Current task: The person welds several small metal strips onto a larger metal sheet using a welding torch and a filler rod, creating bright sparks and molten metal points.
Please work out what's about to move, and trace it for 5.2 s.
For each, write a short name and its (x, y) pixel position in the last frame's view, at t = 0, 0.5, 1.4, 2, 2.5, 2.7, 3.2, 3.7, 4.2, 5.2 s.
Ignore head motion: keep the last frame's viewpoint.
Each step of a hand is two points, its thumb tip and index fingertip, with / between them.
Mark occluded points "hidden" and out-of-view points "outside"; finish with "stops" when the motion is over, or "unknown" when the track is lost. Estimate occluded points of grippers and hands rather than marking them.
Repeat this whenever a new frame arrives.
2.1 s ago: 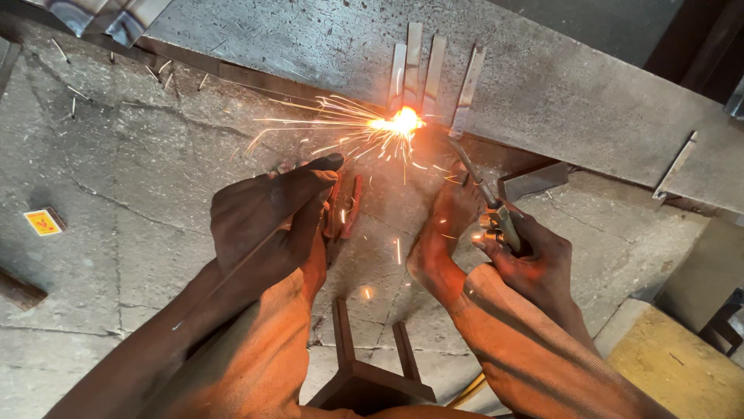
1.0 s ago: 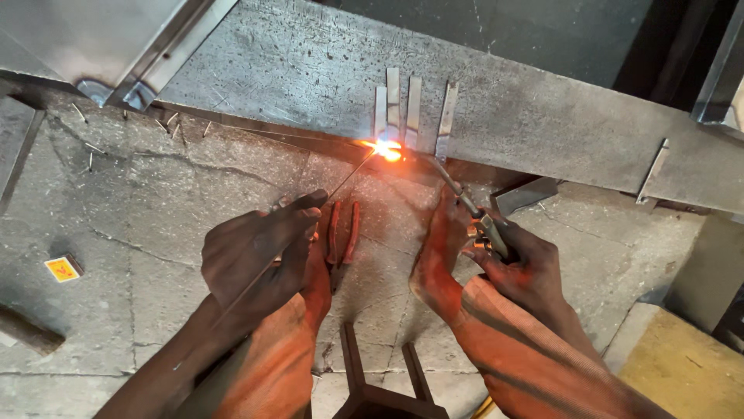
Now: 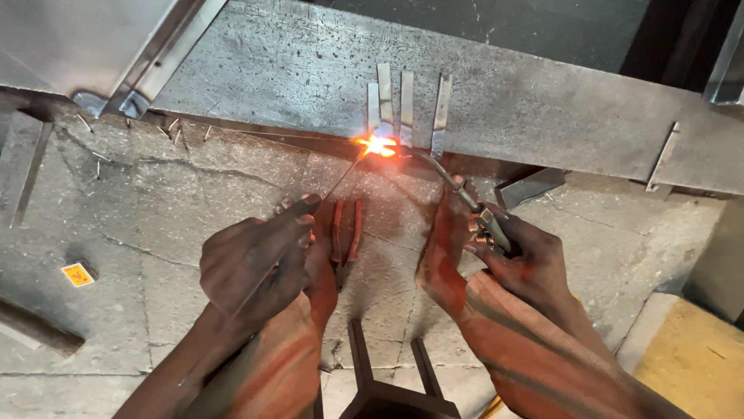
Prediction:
thin metal filler rod: (276, 261) (303, 257) (311, 265) (310, 266) (303, 267) (301, 267) (295, 265) (292, 258) (300, 252) (305, 249)
left hand: (298, 226)/(298, 215) (322, 225)/(328, 218) (332, 230)/(330, 228) (331, 234)/(331, 227) (328, 231)/(325, 225) (328, 230)/(330, 221) (322, 226)/(328, 215) (315, 219)/(316, 214) (322, 225)/(322, 212) (326, 218)/(327, 209)

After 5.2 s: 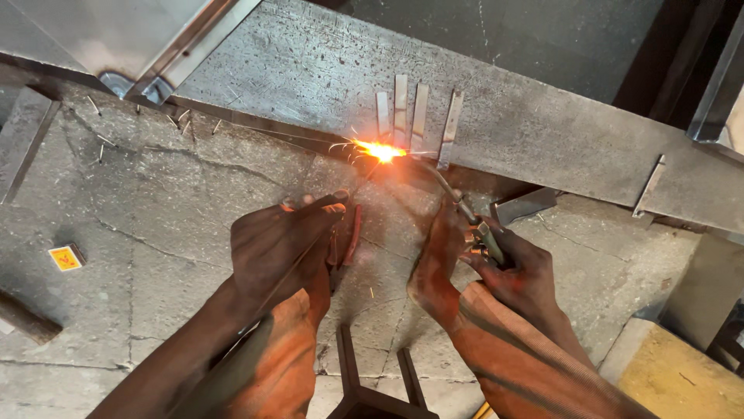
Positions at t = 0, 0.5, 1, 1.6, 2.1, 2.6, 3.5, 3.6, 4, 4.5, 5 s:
gas welding torch: (474, 220) (475, 218) (474, 217) (475, 216) (476, 216) (475, 215) (475, 213) (475, 213) (476, 213) (491, 208) (490, 216)
thin metal filler rod: (309, 248) (311, 244) (310, 242) (312, 236) (312, 234) (306, 228) (309, 222) (309, 223) (312, 221) (309, 214) (283, 213)
left hand: (331, 220)/(335, 211) (331, 227)/(334, 210) (332, 226)/(333, 203) (334, 214)/(334, 202) (335, 209)/(338, 199) (334, 201)/(333, 195) (338, 199)/(333, 191) (338, 199)/(335, 194) (337, 197)/(337, 191) (330, 194)/(334, 182) (320, 186)/(318, 175)
right hand: (466, 257)/(483, 218) (467, 256)/(482, 217) (466, 256)/(481, 216) (470, 253)/(483, 214) (469, 252)/(484, 214) (467, 255)/(484, 214) (467, 252)/(482, 213) (467, 253)/(483, 214) (468, 253)/(485, 214) (479, 249)/(498, 210) (485, 260)/(497, 221)

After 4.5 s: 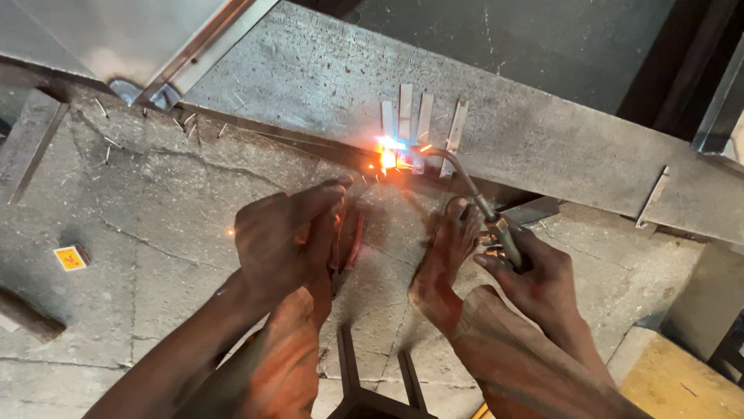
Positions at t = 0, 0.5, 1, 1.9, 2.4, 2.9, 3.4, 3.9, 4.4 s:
gas welding torch: (492, 218) (491, 226) (481, 225) (484, 223) (479, 222) stops
thin metal filler rod: (312, 223) (286, 223) (280, 221) (271, 220) (274, 218) (275, 216) (279, 210) (283, 208) (288, 206)
left hand: (333, 203)/(337, 193) (323, 196)/(322, 186) (316, 188)/(316, 180) (317, 188)/(315, 179) (318, 182)/(315, 175) (318, 184)/(316, 173) (320, 182)/(320, 174) (321, 183)/(322, 173) (327, 181)/(325, 169)
right hand: (479, 259)/(499, 219) (486, 270)/(498, 231) (473, 267)/(490, 220) (476, 262)/(490, 216) (472, 264)/(488, 215) (473, 262)/(485, 217) stops

